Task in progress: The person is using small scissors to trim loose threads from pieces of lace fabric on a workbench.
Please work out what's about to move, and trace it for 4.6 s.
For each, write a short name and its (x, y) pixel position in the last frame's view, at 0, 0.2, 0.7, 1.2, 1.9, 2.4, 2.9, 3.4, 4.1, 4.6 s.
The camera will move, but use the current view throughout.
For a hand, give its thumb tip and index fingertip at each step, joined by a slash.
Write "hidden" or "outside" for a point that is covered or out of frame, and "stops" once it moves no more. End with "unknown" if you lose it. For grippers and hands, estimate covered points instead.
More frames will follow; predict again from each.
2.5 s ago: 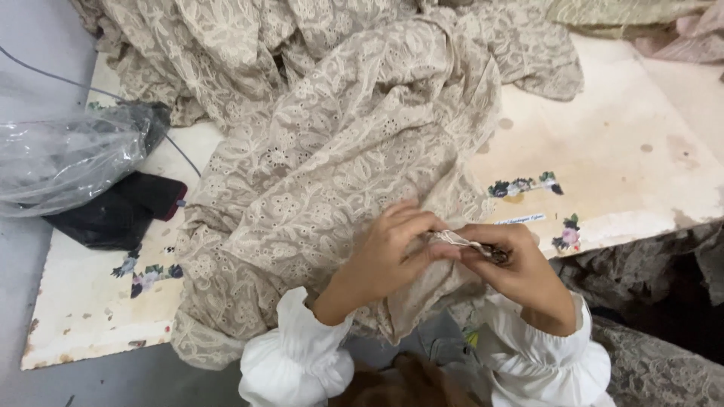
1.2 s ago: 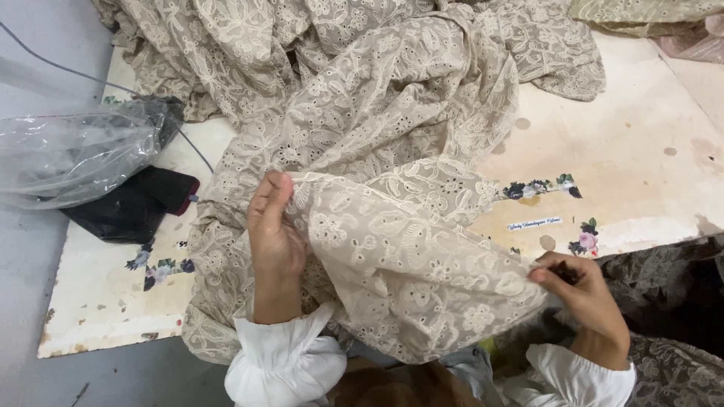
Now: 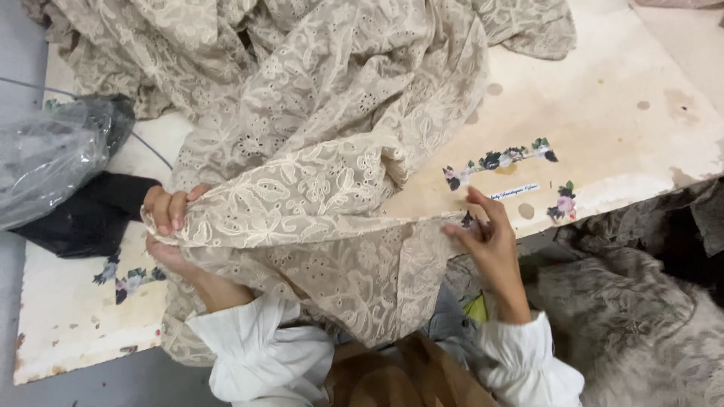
beige lace garment: (328, 192) (325, 189) (320, 189) (326, 201) (336, 191) (352, 193) (346, 189) (335, 171) (365, 181) (350, 192)
small dark thread scissors: (475, 223) (549, 255) (486, 243) (653, 277) (642, 266) outside (636, 209) (493, 282) (462, 215) (483, 310)
left hand: (155, 224)/(148, 218) (158, 235)/(134, 227) (180, 237)/(154, 234) (234, 254)/(228, 257) (390, 213)/(361, 223) (331, 181)/(323, 180) (307, 202)/(321, 216) (394, 219)/(392, 203) (363, 183)/(360, 181) (385, 89)/(386, 107)
right hand: (445, 231)/(462, 204) (501, 221)/(505, 237) (461, 234)/(456, 232) (641, 242)/(634, 240) (600, 244)/(584, 247) (697, 238)/(681, 246) (634, 194)/(627, 185) (478, 233)/(469, 232) (417, 208)/(429, 181) (465, 266)/(447, 261)

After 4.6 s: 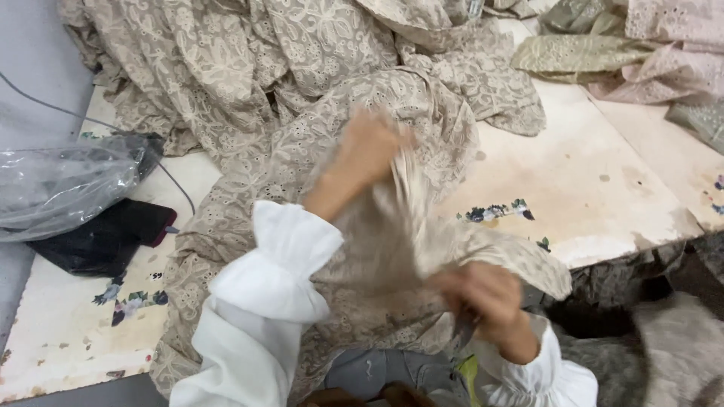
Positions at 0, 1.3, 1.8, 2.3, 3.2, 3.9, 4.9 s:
beige lace garment: (356, 220) (336, 223) (341, 203) (399, 221) (399, 221) (386, 228) (347, 237)
small dark thread scissors: (466, 324) (535, 230) (522, 302) (573, 292) (708, 222) (565, 255) (574, 285)
left hand: (390, 142)/(390, 156) (342, 256)/(346, 279) (413, 249)/(412, 246) (452, 41)/(461, 9) (398, 333)/(425, 310) (228, 62)/(227, 21) (350, 264)/(351, 252)
right hand: (451, 285)/(436, 281) (504, 221)/(499, 220) (471, 288)/(466, 287) (567, 267)/(549, 280) (701, 190)/(679, 188) (556, 228)/(548, 223) (559, 250)/(552, 264)

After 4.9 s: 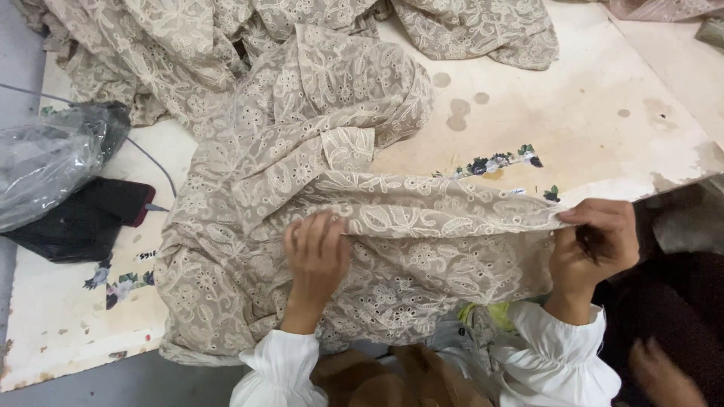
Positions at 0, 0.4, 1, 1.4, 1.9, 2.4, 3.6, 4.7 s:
beige lace garment: (334, 203) (335, 198) (337, 199) (330, 194) (320, 195) (321, 180) (352, 192) (324, 167)
small dark thread scissors: (588, 241) (594, 217) (574, 185) (586, 183) (550, 158) (446, 216) (578, 195) (444, 214)
left hand: (341, 231)/(340, 218) (355, 226)/(360, 208) (306, 222)/(315, 223) (321, 221)/(312, 225) (334, 236)/(348, 248) (369, 220)/(372, 222) (335, 154)/(336, 132) (381, 224)/(388, 215)
right hand: (573, 203)/(564, 219) (572, 185)/(564, 190) (534, 184)/(530, 186) (548, 175)/(547, 193) (517, 148)/(523, 171) (415, 229)/(412, 224) (526, 180)/(523, 186) (406, 225)/(390, 200)

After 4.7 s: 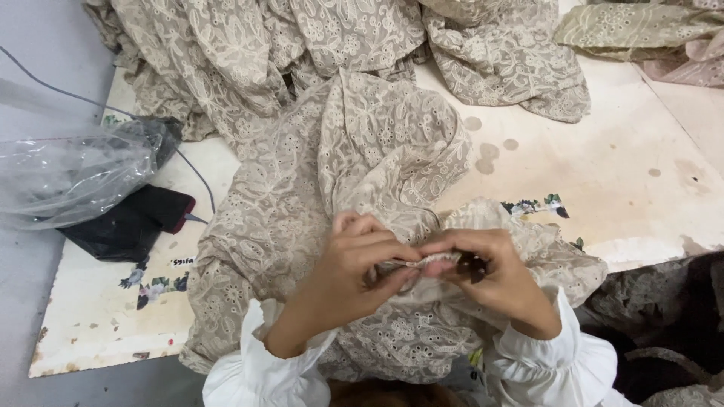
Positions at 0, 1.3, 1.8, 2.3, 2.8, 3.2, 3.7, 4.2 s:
beige lace garment: (362, 209) (355, 240) (336, 237) (353, 228) (360, 228) (362, 228) (361, 227) (420, 216)
small dark thread scissors: (472, 266) (552, 239) (548, 215) (461, 286) (452, 287) (445, 283) (554, 250) hidden
left hand: (411, 269)/(417, 260) (273, 280)/(270, 266) (338, 278)/(335, 268) (380, 267)/(391, 258) (411, 283)/(408, 283) (415, 276)/(414, 283) (411, 252)/(412, 236) (322, 105)/(246, 63)
right hand: (433, 271)/(421, 247) (545, 203)/(543, 213) (530, 200)/(526, 180) (423, 288)/(418, 278) (445, 290)/(457, 273) (448, 285)/(458, 278) (537, 231)/(532, 228) (674, 59)/(666, 90)

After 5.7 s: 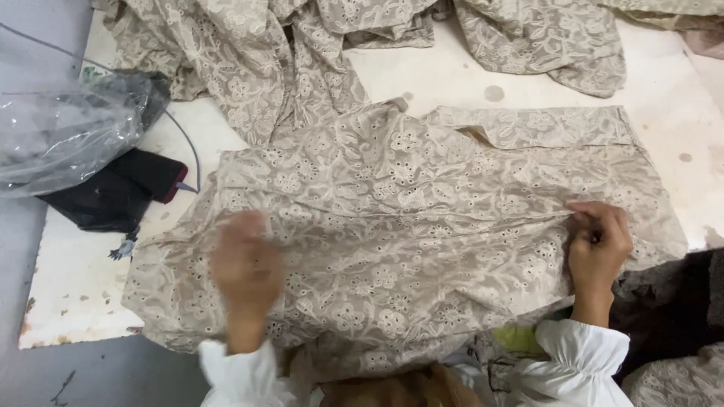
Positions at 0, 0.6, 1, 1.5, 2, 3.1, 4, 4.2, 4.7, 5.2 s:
beige lace garment: (402, 232) (403, 244) (397, 254) (354, 250) (368, 261) (399, 267) (420, 284) (407, 277) (395, 307) (396, 319)
small dark thread scissors: (594, 235) (631, 277) (622, 293) (580, 283) (660, 233) (605, 218) (608, 200) (632, 183) (481, 216) (485, 232)
left hand: (269, 239)/(264, 217) (283, 237)/(289, 237) (253, 257)/(262, 259) (443, 239)/(460, 231) (401, 220)/(385, 252) (385, 334)/(378, 297) (353, 268)/(341, 271) (306, 249)/(297, 258) (366, 279)/(364, 248) (348, 286)/(341, 298)
right hand: (593, 233)/(576, 210) (631, 232)/(624, 243) (598, 259)/(616, 264) (571, 252)/(569, 245) (628, 210)/(620, 223) (582, 222)/(587, 197) (557, 175)/(581, 176) (588, 170)/(600, 164) (425, 227)/(427, 218) (442, 221)/(448, 229)

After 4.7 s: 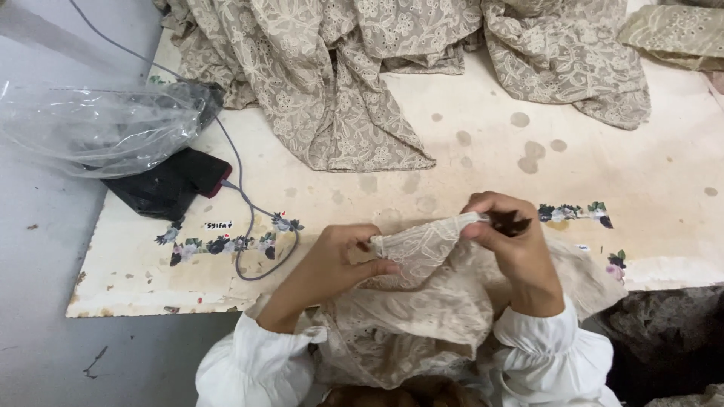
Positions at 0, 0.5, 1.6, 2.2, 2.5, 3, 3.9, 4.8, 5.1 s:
beige lace garment: (424, 300) (426, 310) (387, 293) (404, 304) (412, 323) (413, 305) (412, 301) (414, 278) (430, 285)
small dark thread scissors: (509, 222) (512, 238) (535, 257) (546, 272) (500, 279) (523, 277) (483, 263) (601, 258) (606, 255)
left hand: (400, 270)/(399, 245) (384, 274)/(379, 283) (281, 199)/(288, 206) (315, 221)/(304, 173) (432, 268)/(432, 273) (342, 258)/(332, 286) (383, 242)/(396, 255) (267, 214)/(262, 213) (344, 321)/(333, 262)
right hand: (456, 230)/(458, 221) (472, 226)/(477, 233) (500, 266)/(498, 251) (508, 279)/(499, 272) (458, 284)/(455, 277) (514, 256)/(512, 254) (460, 262)/(463, 246) (557, 249)/(562, 254) (558, 252)/(559, 249)

